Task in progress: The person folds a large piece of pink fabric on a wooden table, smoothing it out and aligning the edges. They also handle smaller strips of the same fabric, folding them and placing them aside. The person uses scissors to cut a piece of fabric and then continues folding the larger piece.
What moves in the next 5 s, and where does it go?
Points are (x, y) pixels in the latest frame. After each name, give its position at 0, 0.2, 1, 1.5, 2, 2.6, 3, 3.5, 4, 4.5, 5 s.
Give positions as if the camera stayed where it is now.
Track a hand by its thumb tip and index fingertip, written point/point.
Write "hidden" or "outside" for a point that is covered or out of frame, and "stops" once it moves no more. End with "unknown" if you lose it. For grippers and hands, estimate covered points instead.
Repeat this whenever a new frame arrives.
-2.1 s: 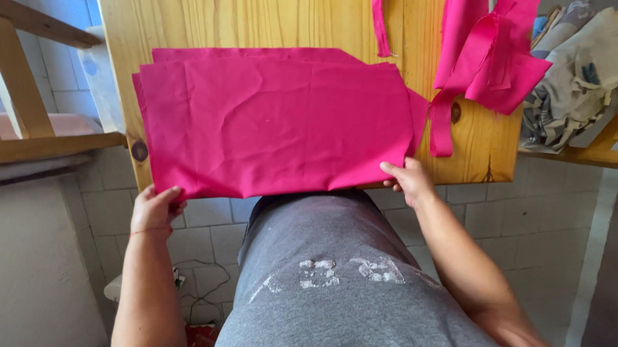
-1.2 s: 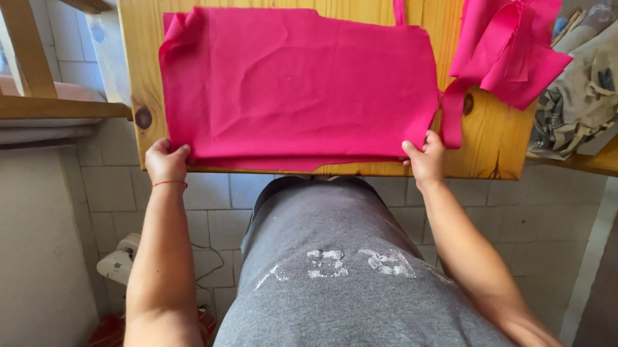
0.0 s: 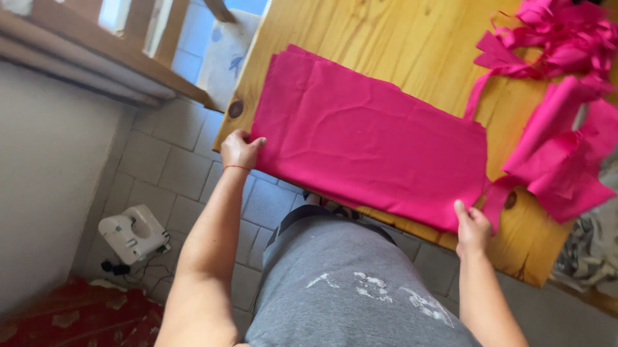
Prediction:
large folded pink fabric panel: (369, 138) (363, 140) (357, 145) (367, 129) (384, 92) (428, 113) (429, 103) (406, 95) (372, 150) (365, 158) (366, 157)
left hand: (264, 139)/(251, 137) (266, 123)/(251, 124) (283, 60)/(271, 58) (257, 57)/(259, 50) (242, 34)/(236, 11) (262, 19)/(258, 15) (258, 3)/(254, 11) (220, 14)/(219, 15) (267, 53)/(266, 50) (303, 72)/(291, 69) (385, 111)/(386, 111)
right hand: (458, 201)/(465, 204) (464, 181)/(468, 189) (472, 130)/(479, 126) (497, 130)/(508, 134) (571, 132)/(588, 125) (600, 141)/(616, 134) (605, 133)/outside (616, 141)/(617, 146) (509, 154)/(516, 160) (475, 160)/(480, 164) (471, 161)/(478, 163)

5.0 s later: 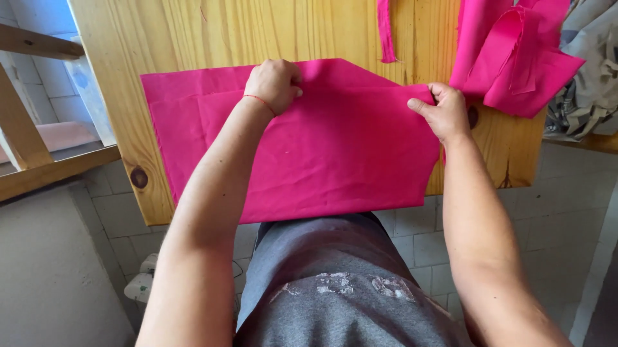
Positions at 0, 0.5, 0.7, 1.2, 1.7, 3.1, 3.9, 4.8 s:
large folded pink fabric panel: (299, 152) (302, 153) (291, 152) (284, 155) (285, 153) (274, 151) (296, 150) (308, 138)
left hand: (294, 92)/(294, 92) (297, 90)/(293, 91) (297, 91)/(292, 88) (294, 93)/(291, 87) (292, 91)/(292, 88) (287, 90)/(286, 84) (300, 89)/(299, 84) (174, 116)/(166, 115)
right hand: (407, 101)/(415, 100) (409, 99)/(421, 104) (412, 100)/(418, 101) (408, 102)/(415, 93) (413, 98)/(417, 97) (350, 130)/(385, 94) (299, 144)/(307, 98) (299, 136)/(306, 94)

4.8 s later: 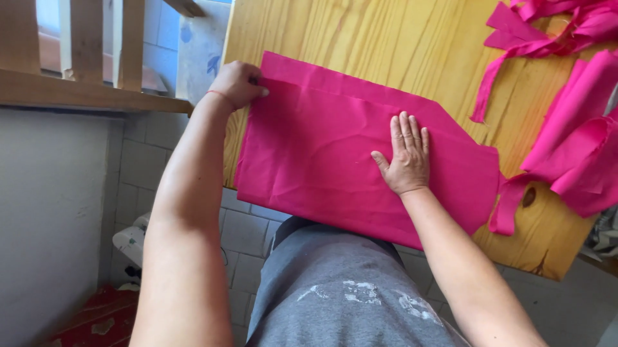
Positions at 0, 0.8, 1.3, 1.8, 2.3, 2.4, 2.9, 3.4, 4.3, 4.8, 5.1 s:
large folded pink fabric panel: (359, 159) (344, 173) (328, 123) (365, 30) (365, 53) stops
pink fabric panel with angled corner: (362, 90) (362, 90) (362, 90) (362, 90) (362, 90) (362, 90) (364, 162) (361, 166) (392, 141) (373, 139) (376, 138)
left hand: (265, 93)/(258, 89) (254, 131)/(255, 131) (178, 35)/(182, 29) outside (240, 70)/(245, 31) (248, 89)/(236, 50) (263, 140)/(252, 136) (258, 112)/(244, 120) (197, 122)/(202, 114) (242, 150)/(251, 147) (239, 154)/(250, 150)
right hand: (372, 151)/(395, 117) (384, 152)/(404, 93) (476, 139)/(472, 133) (549, 72)/(536, 58) (487, 113)/(489, 86) (471, 132)/(487, 107) (449, 168)/(458, 161) (457, 178)/(467, 166) (541, 166)/(523, 162) (478, 178)/(465, 173) (451, 191)/(439, 182)

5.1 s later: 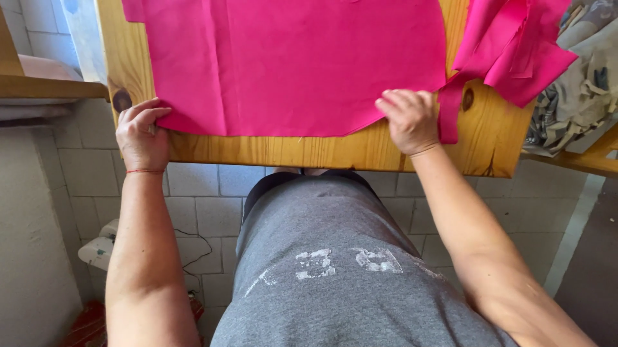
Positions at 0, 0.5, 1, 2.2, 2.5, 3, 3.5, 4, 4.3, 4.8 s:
pink fabric panel with angled corner: (295, 63) (296, 62) (295, 60) (292, 70) (287, 78) (292, 80) (292, 80) (287, 79) (285, 81) (289, 85)
left hand: (160, 119)/(170, 112) (164, 117)/(168, 113) (161, 118)/(167, 110) (172, 148)/(174, 141) (166, 153)/(168, 146) (162, 148)/(162, 144) (185, 98)/(182, 91) (274, 12)/outside (274, 16)/(266, 1) (291, 14)/(287, 9)
right hand: (393, 110)/(379, 102) (349, 128)/(343, 129) (344, 126)/(345, 130) (351, 136)/(351, 141) (340, 146)/(344, 147) (387, 115)/(386, 109) (379, 106)/(377, 103) (416, 66)/(436, 44) (421, 70)/(436, 47) (404, 53)/(415, 27)

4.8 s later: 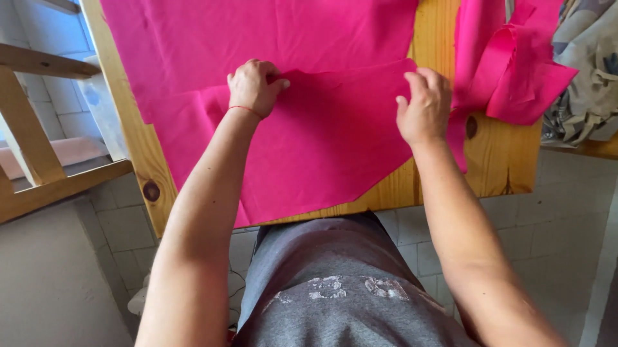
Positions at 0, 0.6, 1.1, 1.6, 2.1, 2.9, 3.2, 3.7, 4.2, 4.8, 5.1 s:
large folded pink fabric panel: (266, 31) (266, 31) (266, 31) (266, 31) outside (226, 84) (218, 90) (188, 112) (184, 113) (186, 111) (186, 108)
pink fabric panel with angled corner: (295, 145) (297, 148) (272, 75) (268, 51) (272, 46) (273, 124) (272, 132) (255, 150) stops
bundle of pink fabric offcuts: (507, 66) (507, 66) (507, 66) (507, 66) (516, 45) (464, 88) (376, 49) (283, 88) (284, 97) (281, 87) (279, 79)
red and black scissors: (509, 12) (509, 12) (509, 12) (509, 12) (509, 12) (529, 54) (364, 60) (209, 141) (186, 215) (186, 215) (243, 171)
left hand: (286, 84)/(282, 80) (277, 99)/(274, 89) (109, 59)/(109, 60) (167, 110)/(174, 100) (175, 84)/(133, 86) (199, 199)/(186, 201) (198, 197)/(181, 197) stops
right hand: (399, 100)/(405, 76) (338, 88)/(327, 80) (451, 3)/(442, 7) (395, 63)/(383, 58) (465, 55)/(543, 27) (478, 112)/(492, 103) (373, 97)/(387, 73) (291, 114)/(288, 97) (335, 71)/(334, 27) (349, 70)/(332, 63) (301, 123)/(291, 95)

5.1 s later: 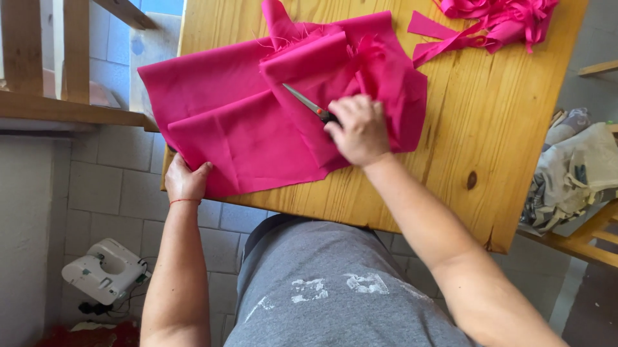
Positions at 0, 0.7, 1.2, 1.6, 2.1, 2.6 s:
large folded pink fabric panel: (237, 79) (304, 70) (329, 87) (286, 82) (258, 12) outside
pink fabric panel with angled corner: (272, 140) (313, 117) (339, 141) (297, 150) (274, 100) (328, 90)
bundle of pink fabric offcuts: (328, 82) (328, 82) (388, 51) (340, 50) (320, 23) (331, 20)
red and black scissors: (323, 114) (446, 98) (454, 100) (360, 105) (349, 23) outside
left hand: (208, 163)/(195, 159) (351, 118)/(332, 86) (303, 123)/(276, 115) (276, 109)/(258, 97) (244, 44)/outside (287, 60)/(260, 11)
right hand: (332, 125)/(334, 98) (412, 104)/(411, 97) (387, 101)/(410, 96) (322, 119)/(338, 109) (319, 58)/(342, 54) (420, 57)/(461, 20)

